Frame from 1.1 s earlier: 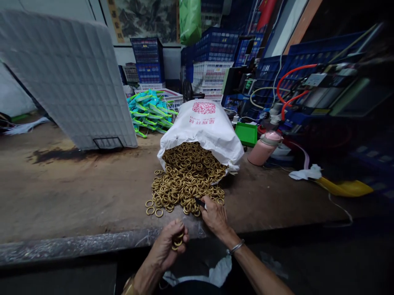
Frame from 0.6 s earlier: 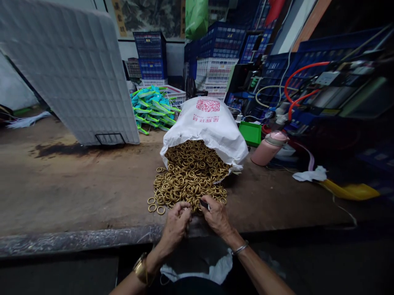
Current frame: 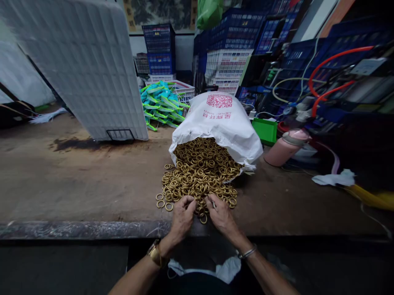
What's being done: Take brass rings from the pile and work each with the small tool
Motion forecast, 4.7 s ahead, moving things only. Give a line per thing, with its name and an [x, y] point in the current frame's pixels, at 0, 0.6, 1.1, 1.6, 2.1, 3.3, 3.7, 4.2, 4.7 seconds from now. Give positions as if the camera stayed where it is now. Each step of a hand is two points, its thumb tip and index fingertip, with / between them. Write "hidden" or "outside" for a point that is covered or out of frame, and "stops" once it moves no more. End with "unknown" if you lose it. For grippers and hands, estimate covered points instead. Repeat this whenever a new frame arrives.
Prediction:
small dark hand tool: [211, 202] [207, 200] [204, 212] [210, 202] [210, 216] [206, 216] [207, 207] stops
handful of brass rings: [193, 214] [194, 215] [187, 220] [184, 227] [175, 237] [186, 221] [181, 222] hidden hidden
left hand: [195, 202]/[198, 206] [197, 200]/[197, 208] [194, 207]/[192, 212] [194, 216]/[192, 223] [180, 218]/[182, 219] [193, 217]/[197, 219] [191, 213]/[191, 219] [190, 216]/[190, 210] [193, 214]/[192, 221]
right hand: [206, 200]/[204, 204] [199, 195]/[202, 207] [208, 217]/[197, 211] [220, 211]/[211, 204] [209, 217]/[207, 213] [196, 210]/[201, 223] [197, 208]/[198, 218] [195, 210]/[195, 210] [192, 210]/[194, 215]

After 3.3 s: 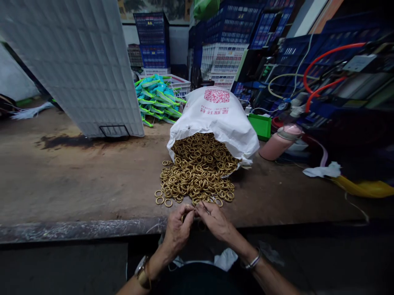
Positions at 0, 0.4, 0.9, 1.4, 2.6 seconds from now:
small dark hand tool: [206, 210] [207, 201] [205, 200] [205, 201] [209, 206]
handful of brass rings: [187, 216] [182, 217] hidden hidden [182, 235]
brass ring: hidden hidden [194, 210] [194, 210] [201, 225]
left hand: [194, 212]/[198, 213] [191, 208]/[191, 214] [190, 211]/[190, 205] [193, 209]/[192, 215] [185, 216]/[183, 224]
right hand: [196, 205]/[201, 217] [197, 203]/[198, 213] [195, 205]/[195, 205] [193, 205]/[195, 210] [217, 214]/[209, 209]

